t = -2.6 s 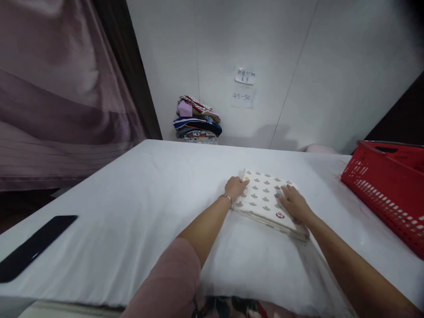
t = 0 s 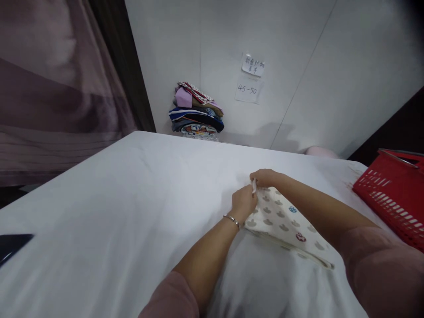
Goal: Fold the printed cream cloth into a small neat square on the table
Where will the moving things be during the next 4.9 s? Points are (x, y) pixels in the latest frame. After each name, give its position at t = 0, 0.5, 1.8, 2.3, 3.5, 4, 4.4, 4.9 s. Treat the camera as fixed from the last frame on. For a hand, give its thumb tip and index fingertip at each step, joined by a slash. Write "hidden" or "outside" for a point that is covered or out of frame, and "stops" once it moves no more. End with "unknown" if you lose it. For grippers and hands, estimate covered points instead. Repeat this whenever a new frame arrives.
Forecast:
printed cream cloth: (280, 216) (281, 218) (278, 217) (277, 213) (286, 211) (287, 212) (289, 210) (298, 216)
left hand: (253, 195)/(253, 194) (254, 194)/(254, 194) (246, 195)/(247, 195) (247, 194)/(247, 195) (255, 200)/(244, 195) (254, 207)/(247, 199) (269, 224)/(262, 212) (256, 229)/(258, 230)
right hand: (259, 185)/(252, 183) (261, 185)/(252, 185) (252, 179)/(248, 171) (252, 178)/(251, 175) (255, 240)/(256, 211) (319, 238)/(320, 227) (328, 225)/(325, 216) (283, 248)/(275, 233)

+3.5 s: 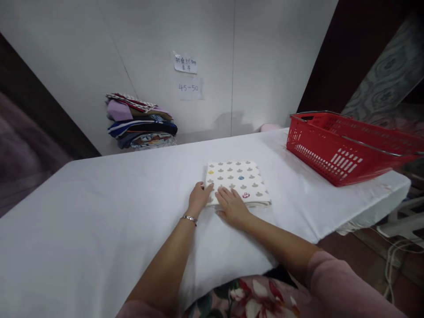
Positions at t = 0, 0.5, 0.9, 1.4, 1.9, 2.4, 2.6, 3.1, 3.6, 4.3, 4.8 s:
left hand: (212, 184)/(205, 184) (212, 189)/(207, 186) (226, 197)/(220, 191) (217, 205)/(219, 205) (219, 203)/(220, 202) (217, 199)/(214, 194) (218, 200)/(219, 195) (217, 201)/(219, 195) (215, 193)/(216, 193) (214, 171)/(210, 175) (207, 169)/(206, 172)
right hand: (217, 213)/(210, 191) (261, 191)/(264, 184) (267, 180)/(266, 175) (236, 209)/(229, 201) (227, 211)/(222, 204) (222, 195)/(225, 199) (223, 196)/(225, 199) (222, 197)/(225, 199) (222, 198)/(223, 200) (218, 200)/(220, 203) (214, 207)/(216, 206)

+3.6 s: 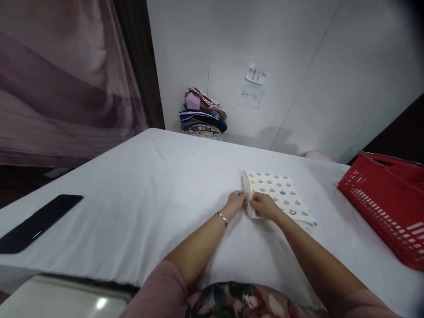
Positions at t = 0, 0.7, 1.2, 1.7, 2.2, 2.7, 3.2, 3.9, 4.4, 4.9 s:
printed cream cloth: (276, 195) (276, 197) (274, 197) (276, 195) (265, 198) (273, 200) stops
left hand: (247, 195)/(248, 196) (252, 176)/(246, 178) (245, 171)/(243, 174) (263, 185)/(258, 177) (262, 185)/(260, 178) (259, 182)/(256, 176) (261, 184)/(259, 177) (274, 214)/(269, 202) (249, 200)/(247, 197) (249, 202)/(246, 197)
right hand: (253, 202)/(254, 205) (249, 203)/(250, 206) (244, 207)/(244, 208) (247, 216)/(244, 216) (276, 189)/(277, 182) (287, 182)/(282, 187) (291, 193)/(287, 191) (283, 210)/(279, 200) (279, 205)/(276, 197) unknown

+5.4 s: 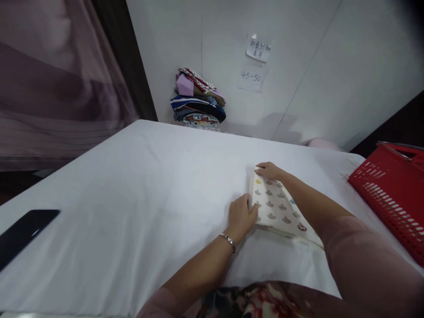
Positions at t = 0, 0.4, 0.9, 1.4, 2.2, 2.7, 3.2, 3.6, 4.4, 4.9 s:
printed cream cloth: (280, 205) (279, 204) (277, 202) (281, 200) (282, 200) (280, 199) (277, 205) (278, 204) (264, 214) (266, 216)
left hand: (256, 206)/(250, 197) (254, 206)/(251, 199) (253, 204)/(250, 195) (253, 203)/(250, 195) (277, 231)/(291, 216) (267, 220)/(281, 204) (253, 214)/(270, 202) (255, 213)/(272, 198) (243, 213)/(235, 196) (238, 192)/(241, 195)
right hand: (256, 171)/(254, 169) (254, 171)/(253, 171) (249, 175)/(248, 168) (246, 182)/(245, 173) (323, 215)/(310, 206) (331, 218)/(330, 207) (325, 259)/(311, 225) (315, 232)/(308, 218) (267, 179)/(264, 175) (259, 192)/(256, 185)

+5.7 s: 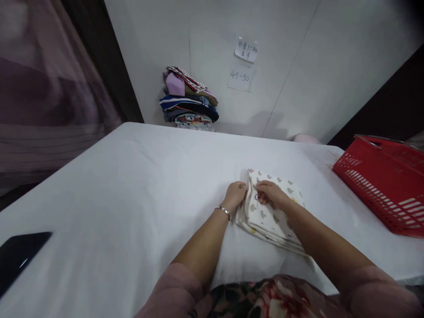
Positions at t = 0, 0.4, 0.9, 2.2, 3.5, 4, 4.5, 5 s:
printed cream cloth: (272, 210) (274, 210) (275, 209) (281, 209) (281, 211) stops
left hand: (247, 188)/(247, 185) (251, 189)/(250, 196) (254, 197)/(246, 200) (245, 213)/(240, 212) (249, 214)/(245, 217) (251, 217)/(240, 218) (248, 221)/(241, 221) (242, 222)/(240, 223)
right hand: (255, 188)/(256, 188) (255, 188)/(257, 190) (298, 209)/(294, 205) (264, 233)/(259, 218) (249, 224)/(250, 209) (262, 214)/(256, 206) (258, 218)/(252, 209) (255, 224)/(248, 219)

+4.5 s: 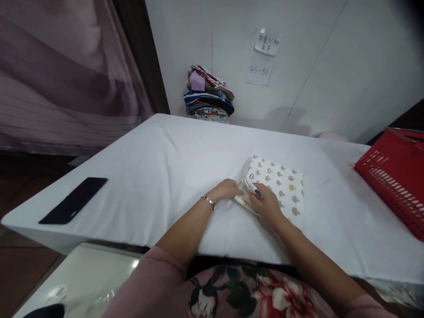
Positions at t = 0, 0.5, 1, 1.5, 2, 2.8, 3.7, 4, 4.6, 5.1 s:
printed cream cloth: (274, 190) (274, 191) (273, 189) (269, 189) (264, 180) (269, 179) stops
left hand: (243, 194)/(237, 194) (238, 195)/(235, 195) (243, 181)/(239, 185) (242, 185)/(239, 184) (241, 183)/(238, 183) (279, 206)/(285, 199) (293, 203)/(292, 201) (292, 198)/(289, 201) (297, 202)/(297, 202) (294, 201)/(295, 201)
right hand: (252, 193)/(248, 186) (248, 198)/(244, 194) (244, 203)/(238, 189) (303, 194)/(307, 185) (289, 173)/(296, 166) (305, 201)/(300, 196) (302, 209)/(300, 204) stops

